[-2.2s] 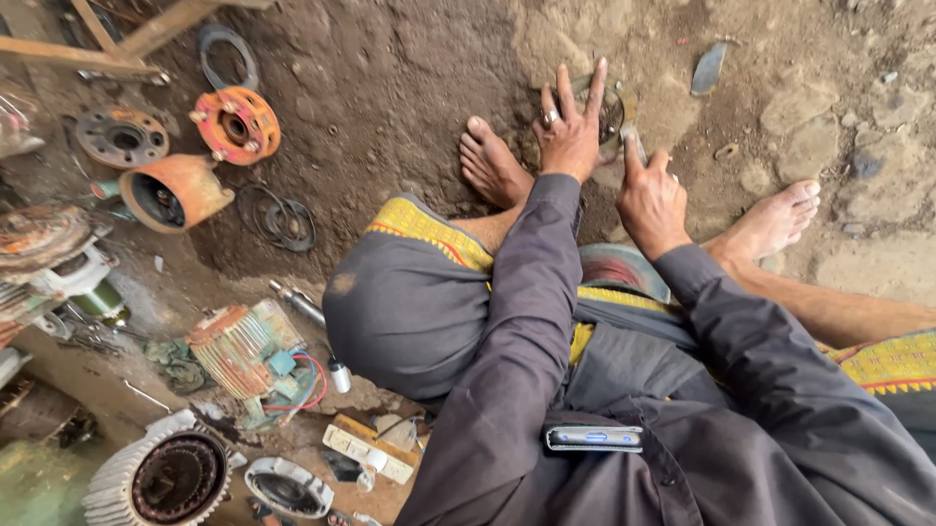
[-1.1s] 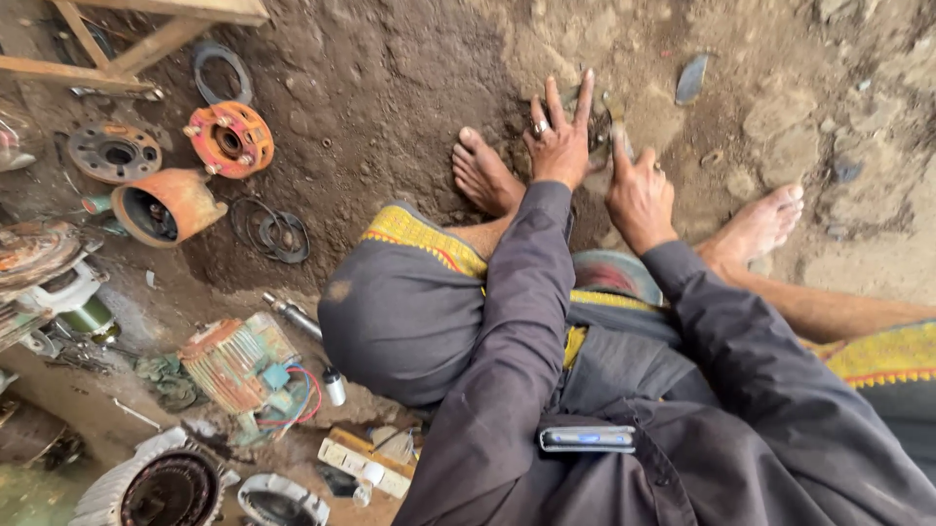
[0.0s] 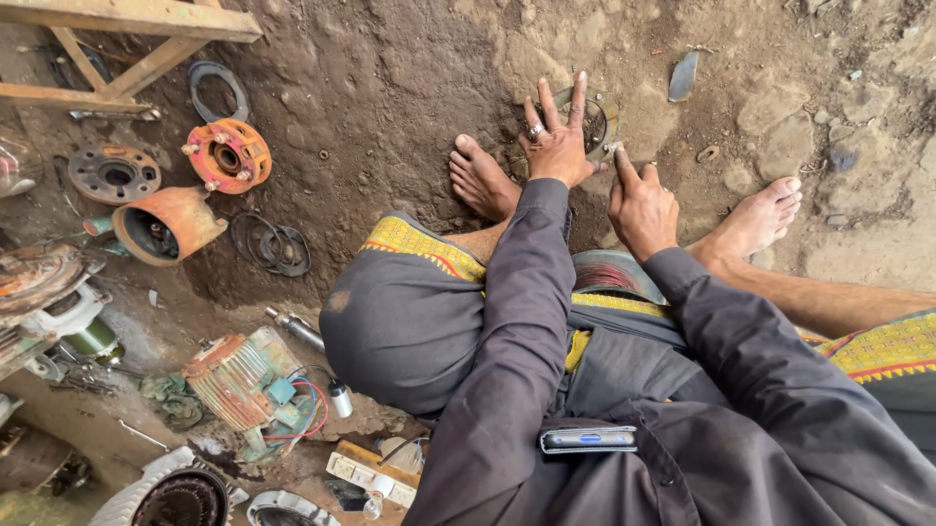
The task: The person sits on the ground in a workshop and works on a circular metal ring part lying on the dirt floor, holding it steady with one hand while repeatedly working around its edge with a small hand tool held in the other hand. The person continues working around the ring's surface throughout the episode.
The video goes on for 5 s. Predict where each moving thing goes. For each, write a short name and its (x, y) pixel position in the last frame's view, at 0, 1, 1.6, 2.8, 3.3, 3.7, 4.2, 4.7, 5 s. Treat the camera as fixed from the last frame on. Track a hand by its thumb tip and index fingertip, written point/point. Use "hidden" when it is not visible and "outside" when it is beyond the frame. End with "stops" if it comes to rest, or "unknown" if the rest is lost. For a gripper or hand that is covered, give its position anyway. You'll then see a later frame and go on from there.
small metal scraping tool: (617, 155) (623, 164) (622, 152) (622, 141) (623, 149) (638, 158) (619, 144) (622, 136) (621, 132)
left hand: (609, 167)/(581, 66) (608, 169)/(581, 67) (590, 166)/(582, 69) (583, 163)/(583, 67) (584, 163)/(585, 65) (595, 164)/(583, 61) (586, 161)/(584, 64) stops
right hand: (617, 179)/(619, 149) (615, 169)/(622, 158) (616, 157)/(621, 151) (613, 138)/(621, 135) (612, 138)/(621, 131) (629, 154)/(638, 142) (611, 143)/(620, 140) (613, 131)/(621, 124) (613, 126)/(622, 119)

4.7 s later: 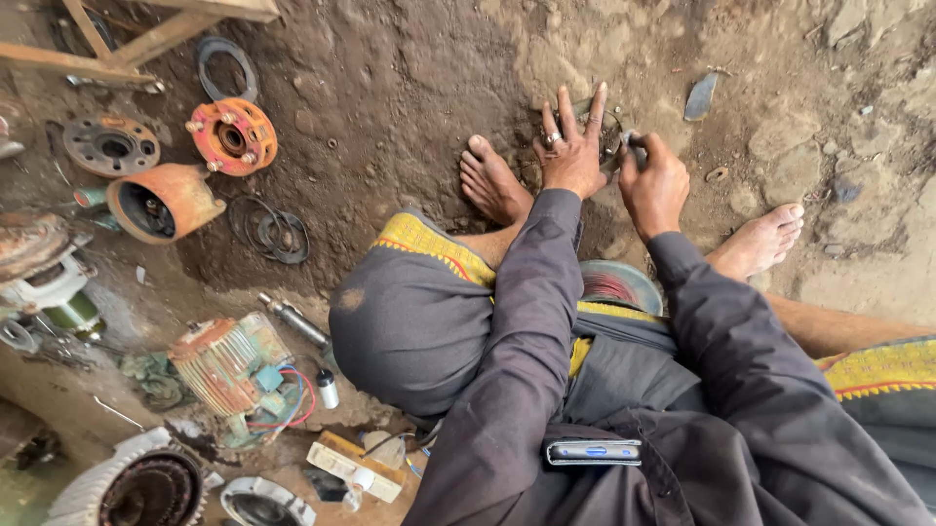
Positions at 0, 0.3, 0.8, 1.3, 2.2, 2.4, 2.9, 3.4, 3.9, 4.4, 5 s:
small metal scraping tool: (635, 149) (635, 146) (631, 133) (627, 132) (639, 168) (640, 165) (639, 165) (641, 164) (641, 147) (647, 126) (633, 171)
right hand: (627, 143)/(635, 137) (627, 139)/(637, 132) (623, 134)/(632, 130) (621, 134)/(630, 131) (632, 164)/(642, 159) (632, 157)/(641, 155) (632, 159)/(642, 155) (635, 155)/(644, 152) (633, 145)/(642, 143) (642, 125)/(647, 120) (628, 170)/(638, 163)

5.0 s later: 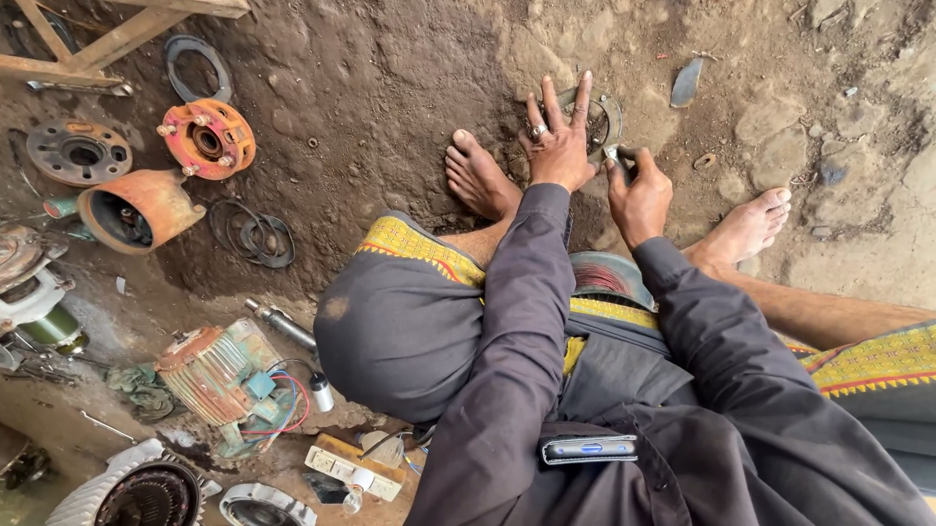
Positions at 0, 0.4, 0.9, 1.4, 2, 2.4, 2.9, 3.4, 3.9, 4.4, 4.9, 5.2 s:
small metal scraping tool: (620, 159) (619, 154) (618, 148) (617, 151) (621, 147) (621, 143) (618, 122) (629, 159) (627, 141) (630, 135) (632, 124) (630, 115)
right hand: (615, 159)/(625, 151) (612, 151)/(621, 146) (610, 148)/(620, 143) (609, 151)/(619, 146) (614, 143)/(624, 137) (616, 139)/(623, 131) (611, 126)/(620, 115) (620, 153)/(631, 146) (621, 150)/(631, 143) (623, 138)/(634, 132) (626, 127)/(637, 118) (624, 117)/(635, 107)

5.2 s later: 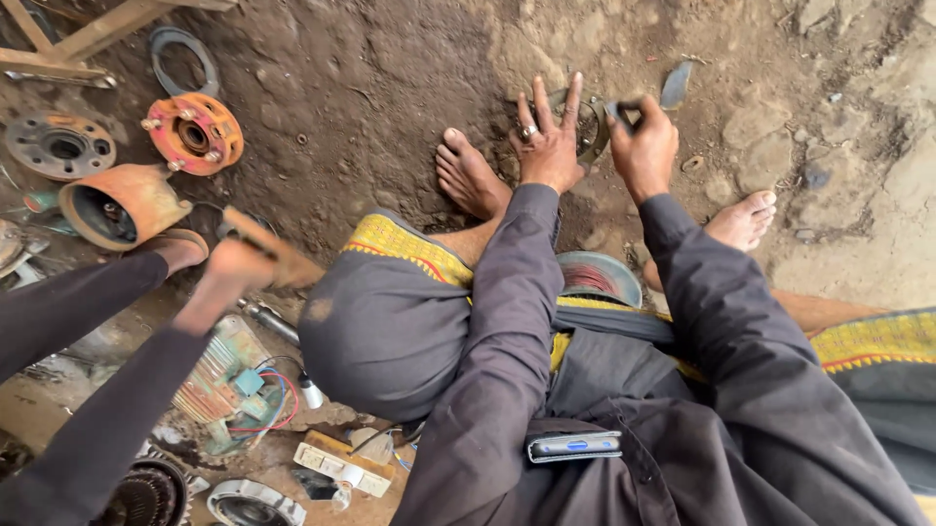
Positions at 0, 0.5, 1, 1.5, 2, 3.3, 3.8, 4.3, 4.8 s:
small metal scraping tool: (620, 115) (619, 95) (614, 158) (613, 144) (609, 129) (596, 117) (612, 140) (605, 149) (616, 160)
left hand: (581, 167)/(580, 67) (599, 171)/(579, 63) (593, 166)/(577, 65) (573, 155)/(581, 65) (581, 161)/(579, 68) (562, 142)/(582, 63) (576, 162)/(577, 66) (581, 152)/(578, 71) (582, 163)/(576, 71)
right hand: (614, 117)/(625, 108) (615, 90)/(628, 79) (607, 159)/(617, 148) (602, 142)/(615, 135) (602, 120)/(610, 111) (594, 125)/(603, 115) (605, 131)/(614, 126) (601, 150)/(618, 140) (609, 158)/(621, 157)

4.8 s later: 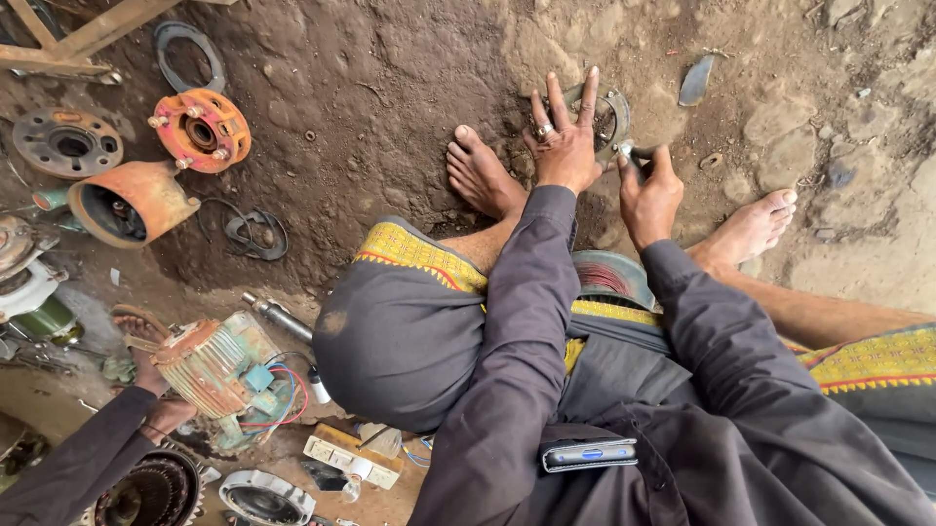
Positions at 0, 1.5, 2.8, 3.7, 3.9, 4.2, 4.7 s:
circular metal ring part: (592, 124) (590, 121) (588, 123) (578, 130) (576, 126) (572, 136) (572, 149)
small metal scraping tool: (632, 156) (626, 119) (625, 106) (655, 128) (633, 136) (625, 152) (618, 154)
left hand: (596, 159)/(593, 64) (593, 150)/(595, 59) (589, 161)/(593, 63) (593, 174)/(590, 60) (605, 156)/(561, 55) (590, 178)/(585, 67) (597, 176)/(587, 69)
right hand: (624, 154)/(638, 154) (620, 123)/(634, 122) (622, 111)/(637, 110) (649, 126)/(664, 115) (627, 135)/(641, 118) (618, 149)/(630, 137) (612, 155)/(624, 145)

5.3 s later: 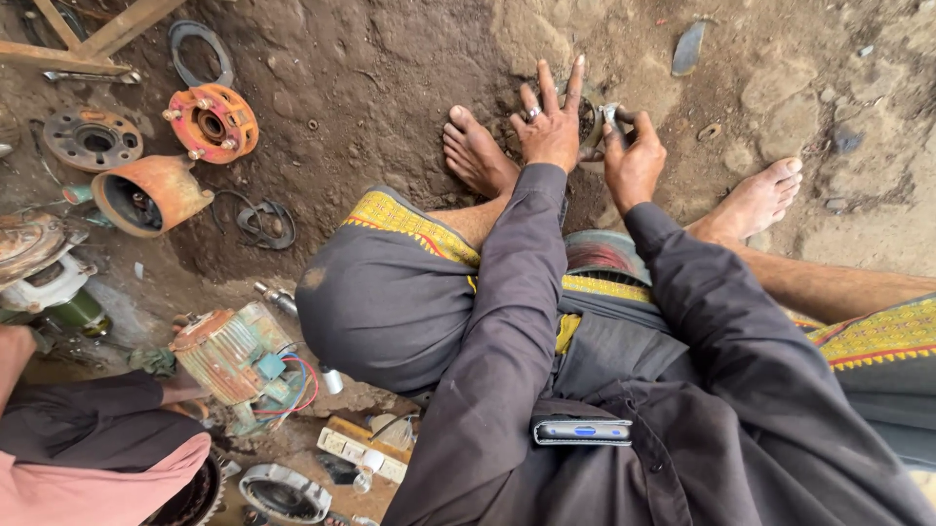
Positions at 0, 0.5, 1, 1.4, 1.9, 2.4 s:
small metal scraping tool: (614, 123) (615, 134) (619, 131) (632, 140) (627, 134) (616, 132)
left hand: (566, 133)/(581, 44) (592, 149)/(580, 47) (600, 151)/(581, 48) stops
right hand: (612, 124)/(621, 115) (610, 131)/(619, 124) (613, 127)/(623, 117) (629, 135)/(641, 118) (624, 134)/(625, 132) (616, 128)/(612, 145)

